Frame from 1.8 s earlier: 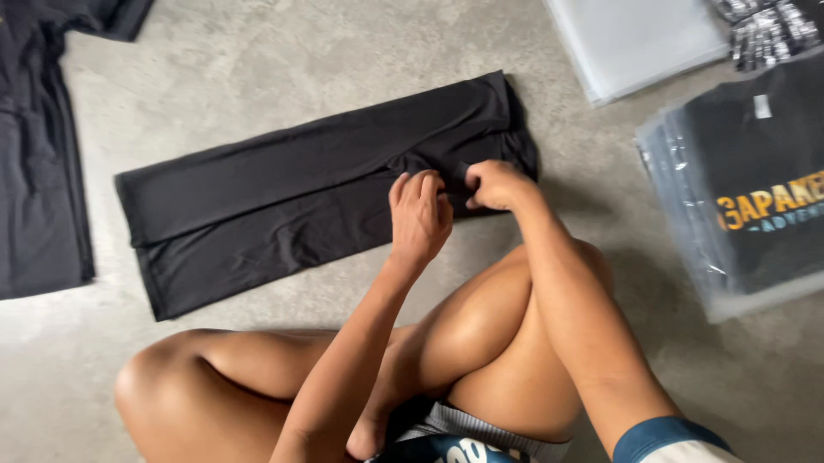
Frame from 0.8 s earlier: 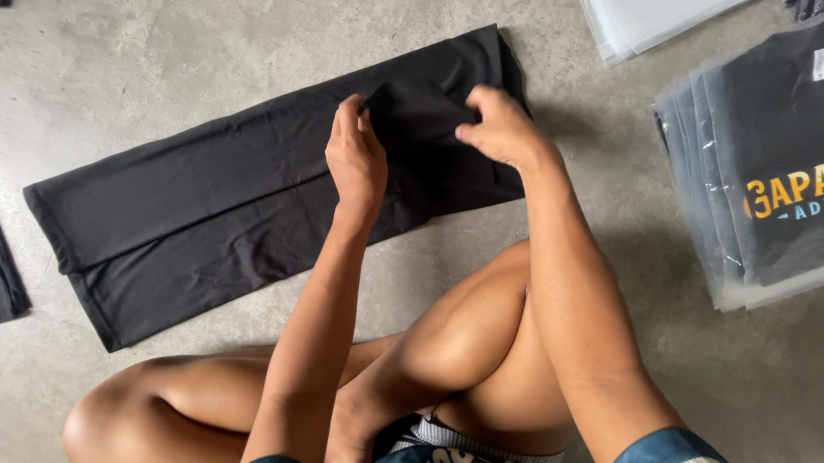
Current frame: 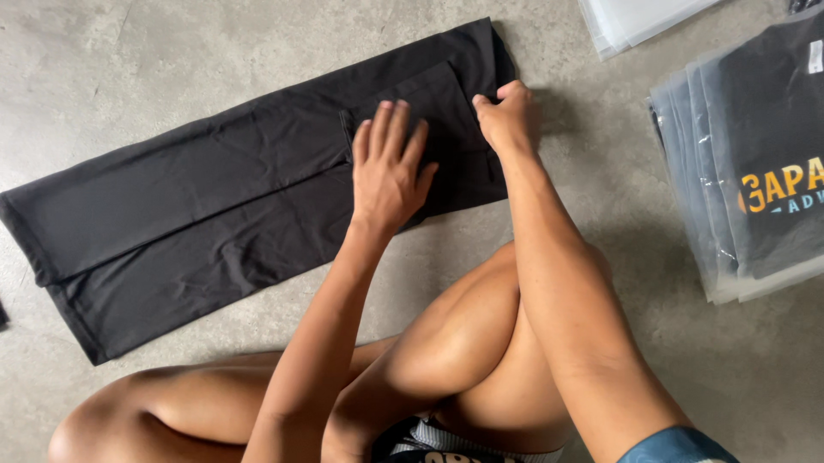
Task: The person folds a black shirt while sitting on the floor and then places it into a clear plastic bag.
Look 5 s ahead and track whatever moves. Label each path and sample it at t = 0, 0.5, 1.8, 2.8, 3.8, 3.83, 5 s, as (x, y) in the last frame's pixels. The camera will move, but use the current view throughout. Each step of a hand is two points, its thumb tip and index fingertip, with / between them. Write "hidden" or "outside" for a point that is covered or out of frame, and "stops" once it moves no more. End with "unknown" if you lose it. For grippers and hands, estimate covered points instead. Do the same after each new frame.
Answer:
plain black T-shirt: (268, 190) (272, 186) (291, 184) (273, 190) (279, 200) (282, 199) (290, 202)
left hand: (431, 158)/(418, 116) (403, 156)/(429, 127) (421, 113)/(377, 61) (9, 200)/outside (173, 261)/(110, 224) (173, 267)/(110, 231) (143, 280)/(108, 287)
right hand: (482, 94)/(499, 94) (498, 102)/(505, 100) (448, 63)/(470, 21) (322, 150)/(318, 100) (335, 184)/(328, 127) (345, 182)/(340, 125) (416, 200)/(472, 146)

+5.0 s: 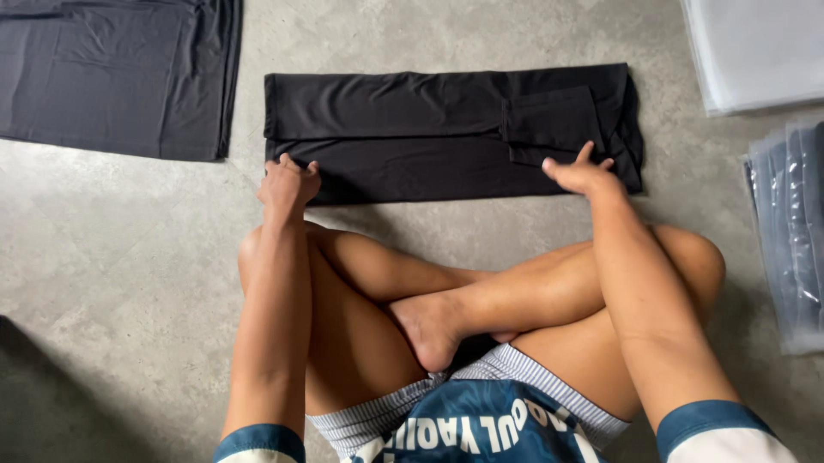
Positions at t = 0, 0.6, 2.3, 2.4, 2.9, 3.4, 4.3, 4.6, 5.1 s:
plain black T-shirt: (451, 136) (449, 135) (498, 79) (497, 78) (481, 84) (465, 88) (447, 88) (437, 76) (379, 108)
left hand: (319, 164)/(290, 164) (364, 172)/(348, 133) (392, 175)/(367, 137) (381, 163)/(368, 133) (337, 141)/(312, 147) (320, 132)/(314, 133) (311, 134)/(304, 137) (287, 103)/(278, 103) (202, 126)/(196, 121)
right hand: (547, 158)/(598, 135) (545, 172)/(597, 140) (544, 61)/(552, 21) unknown

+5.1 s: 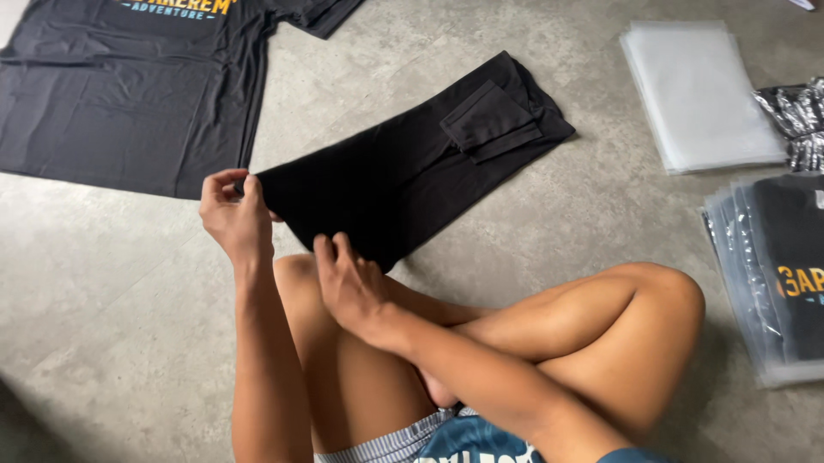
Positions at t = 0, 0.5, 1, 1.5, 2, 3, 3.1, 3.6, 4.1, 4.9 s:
plain black T-shirt: (412, 167) (406, 176) (444, 157) (466, 145) (465, 157) (456, 178) (454, 180) (459, 166) (452, 180) (450, 182)
left hand: (252, 178)/(247, 174) (238, 200)/(235, 194) (341, 84)/(347, 77) (471, 68)/(462, 62) (402, 160)/(387, 165) (395, 109)/(389, 111) (395, 111)/(390, 113) (447, 155)/(440, 129) (437, 179)/(417, 153) (382, 117)/(378, 120)
right hand: (332, 267)/(322, 248) (302, 276)/(296, 254) (414, 150)/(409, 134) (519, 100)/(516, 101) (527, 139)/(539, 130) (501, 112)/(506, 111) (499, 113)/(503, 114) (476, 122)/(479, 101) (469, 168)/(475, 141) (484, 114)/(499, 106)

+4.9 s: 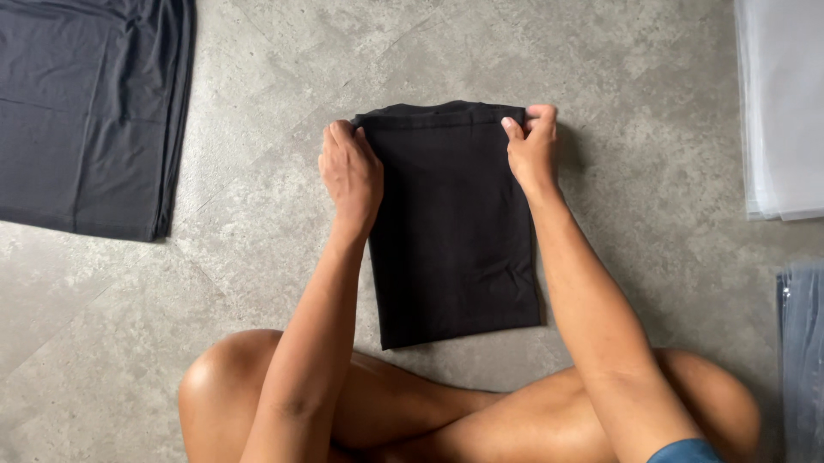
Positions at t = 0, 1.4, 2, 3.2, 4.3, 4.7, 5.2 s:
plain black T-shirt: (451, 224) (444, 230) (442, 265) (449, 248) (446, 253) (450, 251) (448, 298)
left hand: (358, 132)/(352, 135) (412, 249)/(384, 233) (435, 280)/(406, 218) (357, 209)/(334, 164) (343, 205)/(313, 195) (349, 193)/(329, 184) (340, 249)/(331, 219)
right hand: (509, 120)/(532, 110) (506, 242)/(526, 215) (475, 237)/(492, 197) (532, 191)/(559, 154) (345, 345)/(332, 330) (349, 343)/(348, 343) (421, 380)/(417, 393)

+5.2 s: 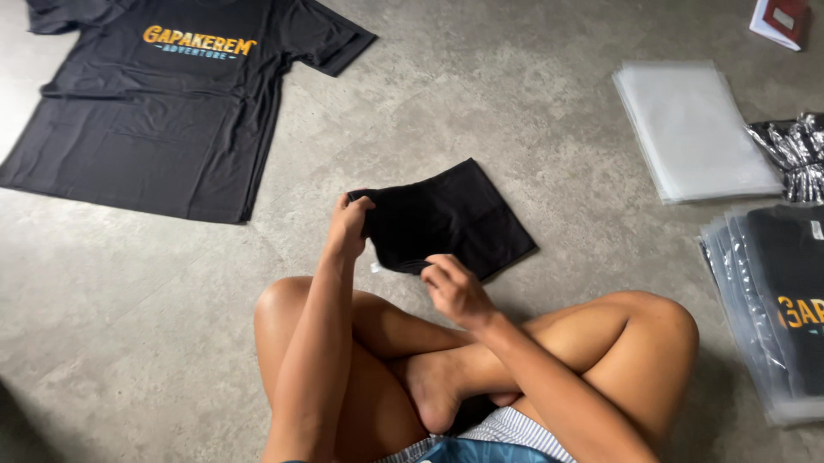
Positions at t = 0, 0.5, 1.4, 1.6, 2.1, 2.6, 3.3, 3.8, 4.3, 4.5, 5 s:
plain black T-shirt: (444, 225) (465, 228) (445, 194) (442, 187) (450, 216) (449, 229) (447, 227) (448, 228) (454, 224) (447, 222) (448, 216)
left hand: (373, 204)/(366, 190) (396, 235)/(376, 187) (400, 228)/(382, 232) (405, 238)/(389, 239) (407, 276)/(394, 280) (417, 259)/(401, 271) (394, 153)/(393, 157) (387, 148)/(385, 151) (452, 234)/(442, 192) (448, 241)/(427, 195) (451, 277)/(443, 225)
right hand: (429, 275)/(426, 278) (537, 227)/(543, 207) (494, 223)/(508, 223) (492, 237)/(508, 233) (511, 272)/(520, 269) (505, 245)/(515, 242) (461, 205)/(480, 182) (471, 176)/(484, 154) (471, 180)/(484, 155) (443, 212)/(460, 181) (446, 257)/(463, 223)

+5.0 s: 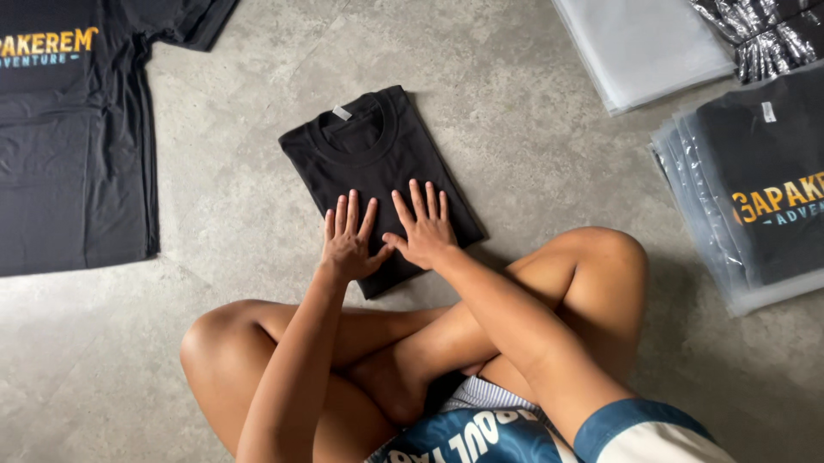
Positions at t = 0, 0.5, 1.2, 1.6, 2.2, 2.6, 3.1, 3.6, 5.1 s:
clear plastic bag: hidden hidden (615, 37) (618, 55) (582, 101) (526, 122) (490, 109) (483, 99) (255, 125)
left hand: (394, 257)/(372, 203) (384, 290)/(371, 201) (376, 285)/(370, 199) (392, 262)/(375, 199) (425, 284)/(398, 247) (427, 295)/(409, 261) (439, 297)/(425, 287) (447, 292)/(442, 284) (267, 210)/(250, 206)
right hand: (381, 238)/(394, 196) (455, 150)/(454, 122) (597, 122)/(610, 115) (559, 139)/(572, 131) (550, 192)/(566, 167) (493, 219)/(505, 198) (493, 210)/(485, 187) (477, 179)/(473, 174) (424, 206)/(428, 178)

